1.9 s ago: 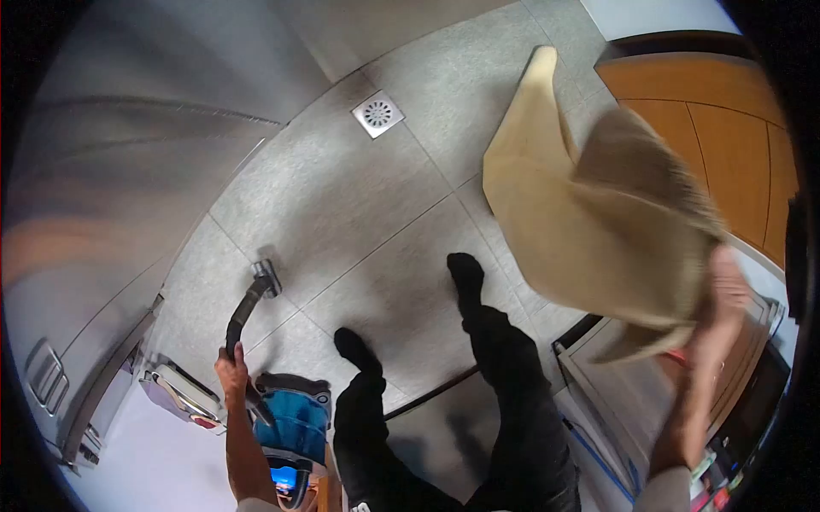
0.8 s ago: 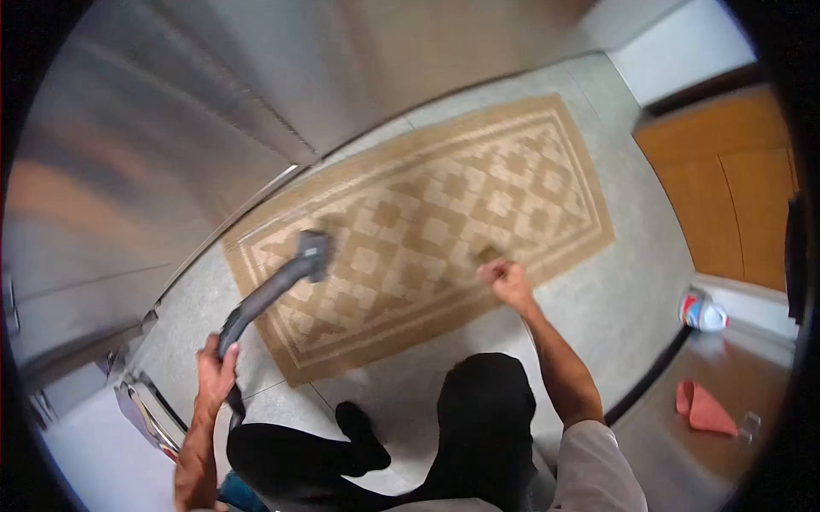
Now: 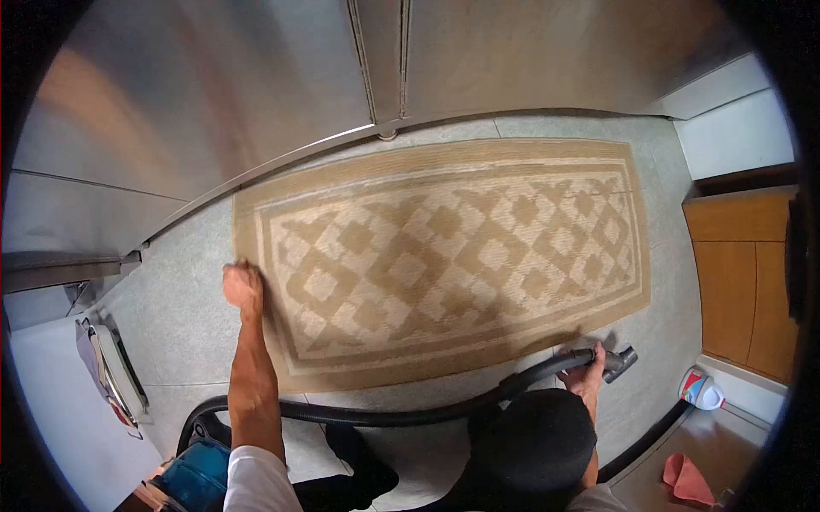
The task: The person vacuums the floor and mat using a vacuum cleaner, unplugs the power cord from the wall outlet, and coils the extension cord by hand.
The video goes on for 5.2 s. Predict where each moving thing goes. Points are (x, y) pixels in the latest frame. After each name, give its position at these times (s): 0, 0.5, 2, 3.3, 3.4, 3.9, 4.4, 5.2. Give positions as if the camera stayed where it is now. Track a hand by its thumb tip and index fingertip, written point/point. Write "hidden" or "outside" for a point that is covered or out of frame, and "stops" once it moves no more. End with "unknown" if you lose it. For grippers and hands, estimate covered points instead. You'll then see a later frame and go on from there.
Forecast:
beige patterned floor mat: (451, 259) (456, 254) (454, 207) stops
blue canister vacuum cleaner: (192, 476) (192, 476) (192, 476) (192, 476) (192, 476) (192, 476) (192, 476) outside
black vacuum hose with curved handle: (551, 366) (557, 348) (640, 411) (446, 502) (440, 492) (404, 503) outside hidden
gray vacuum floor nozzle: (618, 364) (626, 346) (644, 420) outside (425, 503) (378, 510) outside hidden
left hand: (249, 264)/(239, 271) (237, 275)/(230, 286) (635, 420)/(644, 400) (442, 500)/(459, 492) (431, 488)/(450, 476) (399, 503)/(418, 497) outside unknown
right hand: (600, 344)/(580, 345) (608, 325)/(592, 326) (653, 408)/(630, 414) (429, 506)/(425, 511) (418, 505)/(413, 510) (393, 511)/(381, 503) outside unknown

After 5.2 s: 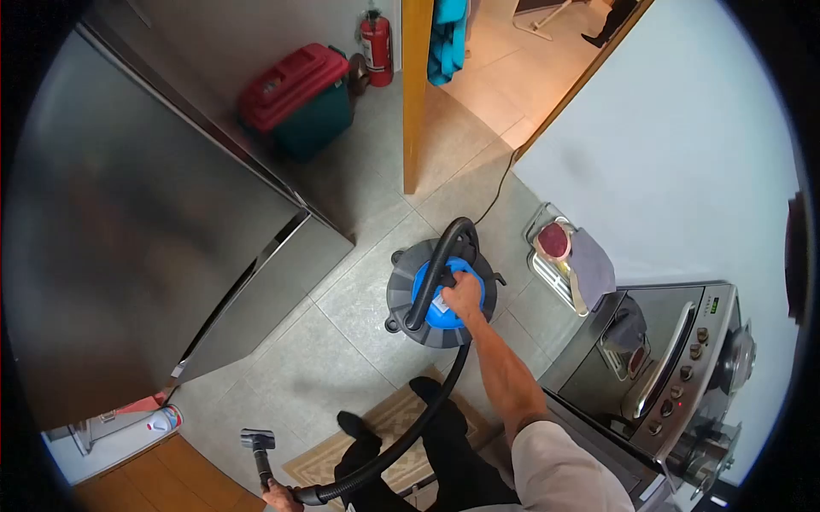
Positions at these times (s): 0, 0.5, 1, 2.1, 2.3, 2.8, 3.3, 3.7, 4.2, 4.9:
blue canister vacuum cleaner: (439, 292) (481, 229) (491, 158) (489, 57) (492, 67) (506, 76) (513, 65) (517, 76) (517, 76) hidden
black vacuum hose with curved handle: (279, 490) (259, 499) (281, 456) (441, 239) (492, 203) (504, 173) (489, 176) (427, 268) (413, 297) (407, 305)
gray vacuum floor nozzle: (258, 442) (233, 451) (261, 406) (396, 206) (437, 182) (446, 167) (431, 162) (387, 222) (371, 253) (372, 277)
wooden door: (416, 90) (416, 90) (416, 90) (416, 90) (416, 90) (416, 90) (416, 90) (416, 90) (451, 6) (521, 125)
left hand: (272, 478)/(272, 479) (246, 486)/(251, 486) (260, 401)/(264, 405) (417, 215)/(408, 233) (464, 184)/(454, 202) (476, 163)/(478, 178) (465, 161)/(461, 180) (411, 248)/(404, 266) (414, 288)/(402, 295) (408, 301)/(403, 304)
right hand: (446, 286)/(453, 278) (520, 200)/(523, 195) (522, 105)/(520, 101) (500, 17)/(501, 17) (503, 29)/(504, 32) (519, 37)/(520, 39) (524, 34)/(527, 42) (477, 60)/(479, 55) (406, 73)/(426, 65) (648, 148)/(639, 149)

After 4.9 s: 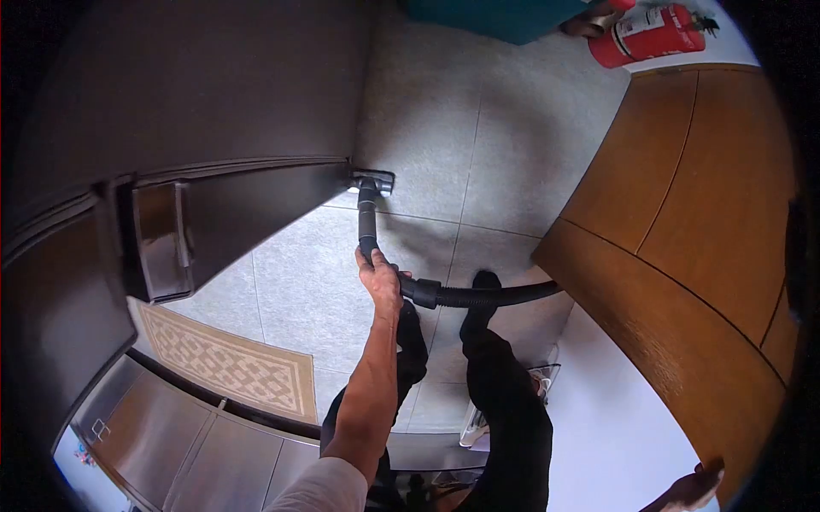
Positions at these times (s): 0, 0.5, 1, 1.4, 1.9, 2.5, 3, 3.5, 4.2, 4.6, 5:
black vacuum hose with curved handle: (372, 256) (383, 225) (400, 240) (450, 95) (426, 178) (503, 161) (493, 213) (427, 223) (578, 124) (571, 152) (570, 143)
gray vacuum floor nozzle: (370, 184) (391, 150) (405, 165) (451, 49) (466, 121) (545, 141) (543, 213) (487, 191) (599, 103) (604, 127) (629, 119)
left hand: (376, 255)/(368, 249) (390, 217)/(377, 211) (407, 232)/(391, 228) (454, 95)/(436, 91) (441, 173)/(423, 167) (508, 174)/(499, 154) (507, 219)/(505, 202) (440, 229)/(427, 213) (577, 121)/(564, 114) (579, 158)/(567, 136) (562, 171)/(556, 166)

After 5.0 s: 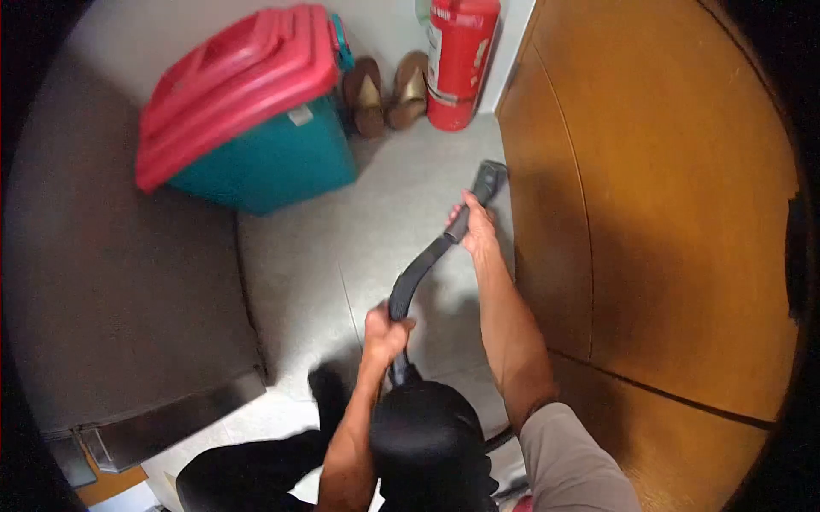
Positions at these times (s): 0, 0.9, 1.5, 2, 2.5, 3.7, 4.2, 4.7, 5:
black vacuum hose with curved handle: (410, 279) (484, 162) (500, 149) (501, 147) (502, 142) (458, 267) (448, 294) (442, 199) (422, 221)
gray vacuum floor nozzle: (487, 182) (453, 160) (454, 162) (454, 162) (454, 162) (390, 184) (402, 210) (410, 141) (377, 170)
left hand: (404, 324)/(398, 320) (454, 211)/(446, 209) (405, 266)/(406, 271) (407, 284)/(407, 290) (397, 288)/(398, 296) (401, 192)/(401, 199) (413, 213)/(397, 216) (419, 237)/(417, 242) (398, 220)/(391, 179)
right hand: (467, 187)/(465, 195) (477, 188)/(488, 183) (483, 172)/(492, 176) (485, 166)/(490, 169) (486, 163)/(491, 167) (452, 330)/(454, 324) (447, 328)/(455, 323) (436, 226)/(446, 225) (425, 251)/(440, 243)

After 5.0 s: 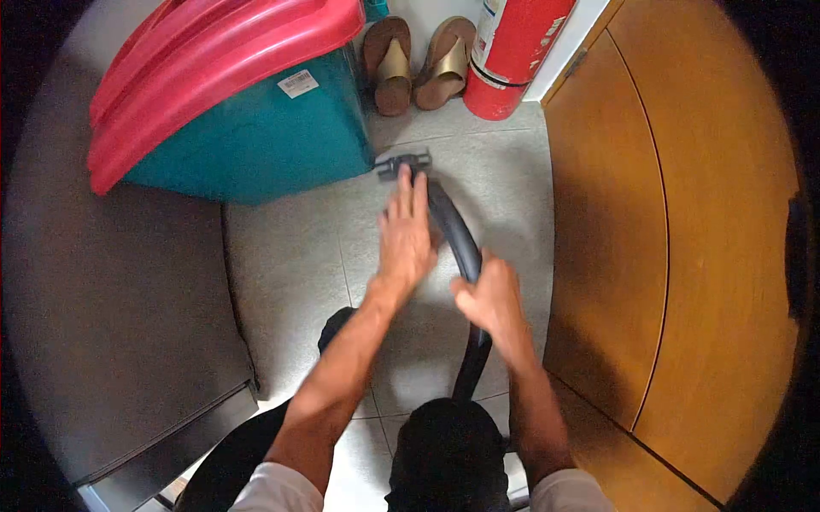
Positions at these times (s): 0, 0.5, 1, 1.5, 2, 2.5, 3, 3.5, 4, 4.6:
black vacuum hose with curved handle: (461, 243) (466, 221) (418, 318) (305, 302) (284, 338) (283, 436) outside outside outside (610, 447)
gray vacuum floor nozzle: (405, 168) (400, 157) (329, 245) (227, 282) (223, 304) (226, 392) (418, 504) outside (591, 488) (636, 411)
wooden door: (673, 256) (673, 256) (673, 256) (673, 256) (673, 256) (673, 256) (673, 256) (734, 383) outside (280, 184)
left hand: (428, 236)/(424, 184) (433, 192)/(435, 167) (382, 274)/(377, 258) (276, 293)/(260, 277) (297, 365)/(266, 343) (299, 505)/(288, 492) unknown
right hand: (462, 285)/(480, 273) (456, 252)/(474, 213) (410, 336)/(422, 287) (308, 326)/(298, 284) (298, 365)/(295, 327) (302, 460)/(300, 428) outside outside outside/(554, 508) (606, 452)/(609, 446)

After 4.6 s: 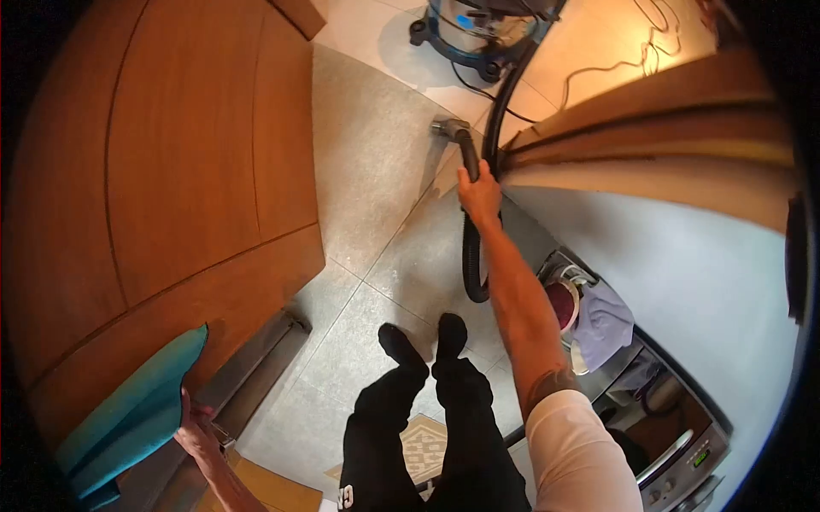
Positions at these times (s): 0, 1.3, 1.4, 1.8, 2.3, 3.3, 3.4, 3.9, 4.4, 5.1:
blue canister vacuum cleaner: (484, 28) (484, 28) (484, 28) (484, 28) (488, 1) outside outside outside hidden hidden
black vacuum hose with curved handle: (473, 169) (364, 86) (383, 100) (522, 36) (541, 129) outside (728, 378) (572, 217) (551, 255) (564, 208)
gray vacuum floor nozzle: (452, 131) (350, 55) (359, 76) outside (523, 74) hidden hidden (589, 306) (571, 284) (596, 237)
wooden door: (179, 205) (187, 79) (187, 79) (187, 79) (187, 79) (187, 79) (187, 79) (187, 79) hidden hidden
white tiered cart with cloths: (586, 314) (586, 314) (586, 314) (586, 314) (586, 314) (586, 314) (586, 314) (586, 314) (580, 333) (592, 327)
left hand: (184, 391)/(184, 391) (369, 86)/(362, 94) (384, 97)/(378, 112) outside outside unknown
right hand: (463, 174)/(478, 169) (358, 102)/(376, 91) (375, 105)/(393, 106) (516, 32)/(523, 69) (558, 130)/(516, 167) outside/(435, 434) (743, 223)/(684, 108) (497, 338)/(488, 325) (539, 347)/(528, 350) (534, 359)/(529, 359)

